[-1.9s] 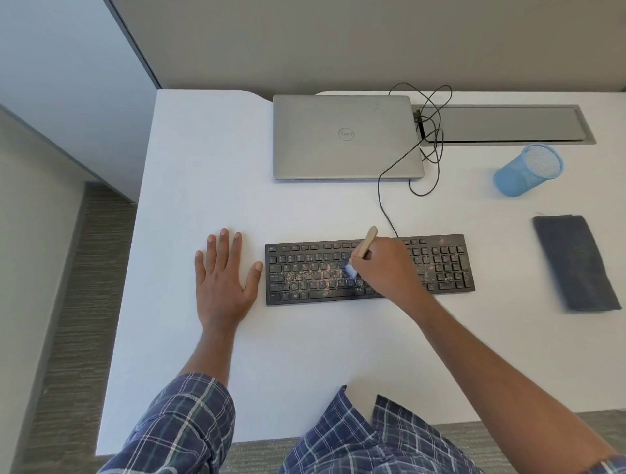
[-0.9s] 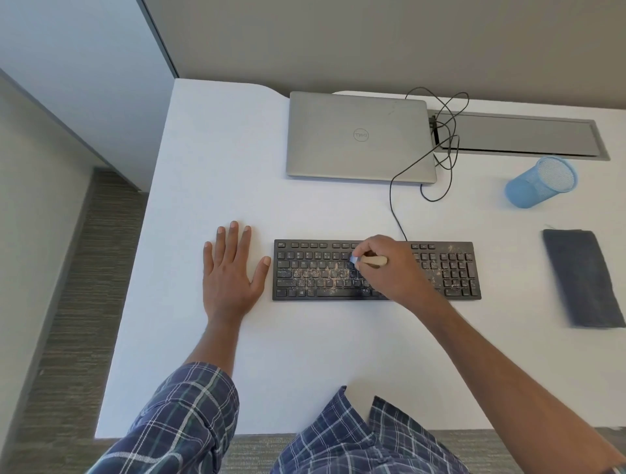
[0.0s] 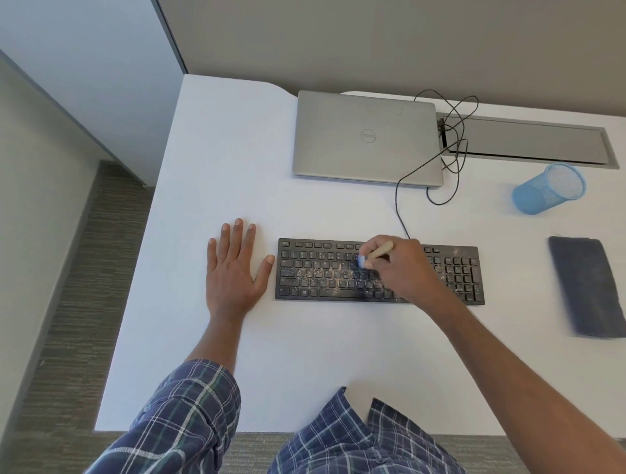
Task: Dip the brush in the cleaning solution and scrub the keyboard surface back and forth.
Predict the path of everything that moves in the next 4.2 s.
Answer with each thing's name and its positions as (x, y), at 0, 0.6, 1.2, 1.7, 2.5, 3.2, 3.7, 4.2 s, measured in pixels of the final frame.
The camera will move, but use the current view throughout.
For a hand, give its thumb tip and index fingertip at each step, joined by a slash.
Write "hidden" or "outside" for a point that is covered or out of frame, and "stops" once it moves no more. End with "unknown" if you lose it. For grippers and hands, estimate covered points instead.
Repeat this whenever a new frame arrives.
small wooden-handled brush with blue bristles: (374, 254) (376, 250) (365, 251) (382, 248) (378, 252) (379, 256) (392, 249) (414, 259)
right hand: (381, 260)/(365, 258) (376, 259)/(368, 259) (356, 261)/(359, 262) (375, 256)/(375, 259) (369, 259)/(369, 263) (373, 263)/(372, 267) (384, 255)/(381, 257) (408, 264)/(406, 268)

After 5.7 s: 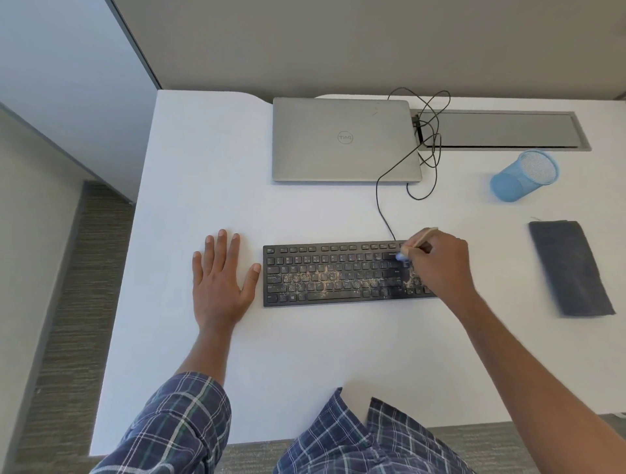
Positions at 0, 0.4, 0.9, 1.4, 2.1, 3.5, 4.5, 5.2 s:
small wooden-handled brush with blue bristles: (416, 244) (409, 250) (366, 240) (338, 260) (344, 251) (329, 250) (320, 264) (317, 260)
left hand: (251, 265)/(230, 236) (251, 265)/(230, 236) (251, 265)/(230, 236) (253, 268)/(229, 237) (262, 267)/(237, 247) stops
right hand: (413, 251)/(408, 254) (404, 257)/(405, 261) (356, 241)/(353, 241) (327, 258)/(331, 266) (337, 252)/(334, 260) (324, 253)/(323, 262) (315, 267)/(316, 277) (314, 262)/(312, 272)

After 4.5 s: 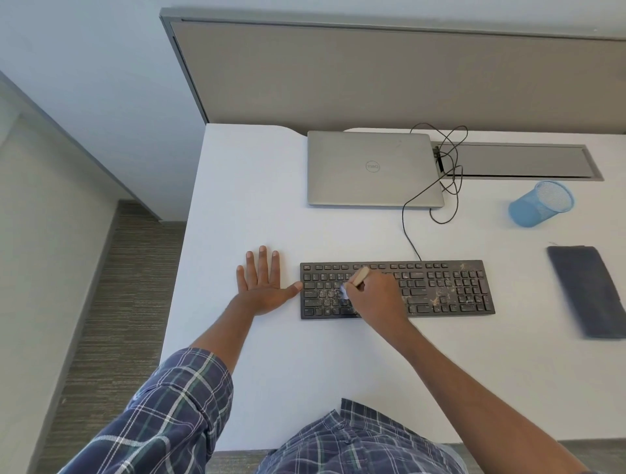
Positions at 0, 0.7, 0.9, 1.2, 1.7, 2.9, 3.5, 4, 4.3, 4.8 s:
small wooden-handled brush with blue bristles: (355, 281) (354, 277) (344, 268) (347, 283) (339, 278) (321, 281) (325, 277) (311, 272) (360, 277) (329, 273)
left hand: (301, 284)/(273, 255) (300, 284)/(274, 255) (302, 285)/(274, 254) (301, 285)/(274, 253) (303, 305)/(281, 257) (305, 322)/(296, 265) stops
right hand: (351, 283)/(352, 292) (351, 278)/(348, 288) (342, 270)/(340, 280) (344, 283)/(344, 292) (334, 279)/(337, 288) (319, 285)/(321, 294) (325, 285)/(327, 290) (314, 285)/(313, 288) (364, 287)/(363, 293) (326, 286)/(328, 286)

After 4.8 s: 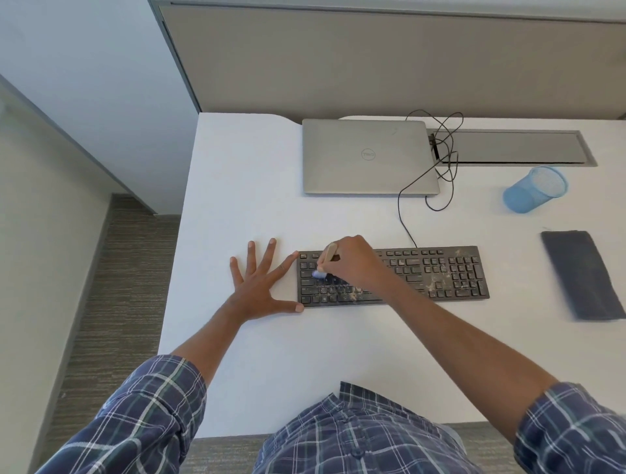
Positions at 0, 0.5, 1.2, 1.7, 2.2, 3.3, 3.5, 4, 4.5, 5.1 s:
small wooden-handled brush with blue bristles: (326, 260) (397, 262) (378, 258) (375, 261) (359, 258) (367, 264) (401, 263) (358, 264) (419, 265) (394, 259)
right hand: (322, 273)/(325, 273) (400, 270)/(398, 278) (379, 258)/(385, 272) (373, 261)/(375, 271) (353, 261)/(352, 266) (363, 261)/(368, 274) (398, 259)/(403, 273) (352, 265)/(350, 266) (414, 264)/(412, 268) (385, 261)/(385, 262)

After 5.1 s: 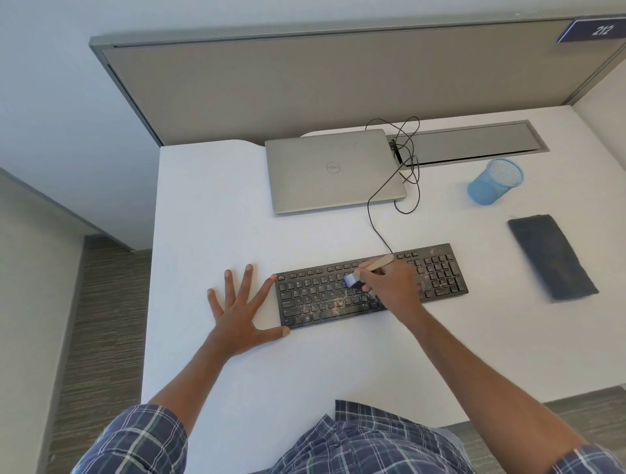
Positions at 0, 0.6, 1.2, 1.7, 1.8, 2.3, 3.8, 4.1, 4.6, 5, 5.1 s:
small wooden-handled brush with blue bristles: (369, 269) (419, 263) (421, 266) (388, 270) (379, 272) (328, 284) (310, 284) (304, 289) (304, 296) (289, 296) (301, 296)
right hand: (361, 272)/(361, 273) (413, 263)/(413, 265) (413, 266)/(414, 269) (382, 269)/(385, 276) (372, 270)/(375, 278) (324, 283)/(325, 288) (306, 287)/(302, 296) (300, 293)/(296, 306) (300, 299)/(298, 306) (283, 300)/(281, 301) (296, 298)/(296, 300)

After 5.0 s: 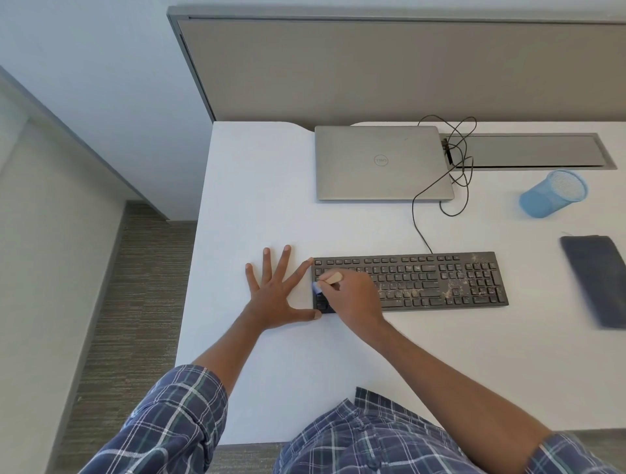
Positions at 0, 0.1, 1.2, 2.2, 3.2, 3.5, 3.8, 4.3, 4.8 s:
small wooden-handled brush with blue bristles: (328, 281) (339, 282) (360, 289) (346, 280) (349, 277) (356, 274) (350, 280) (353, 276) (350, 271)
left hand: (320, 316)/(307, 259) (319, 315)/(307, 259) (314, 289)/(308, 260) (314, 289)/(299, 253) (322, 288)/(312, 254) (327, 287)/(312, 253) (317, 287)/(312, 255) (312, 287)/(313, 255) (311, 287)/(313, 255)
right hand: (322, 284)/(319, 285) (334, 284)/(333, 286) (353, 292)/(351, 294) (339, 282)/(336, 284) (340, 279)/(339, 281) (348, 275)/(346, 276) (343, 282)/(341, 283) (346, 278)/(345, 282) (346, 273)/(343, 281)

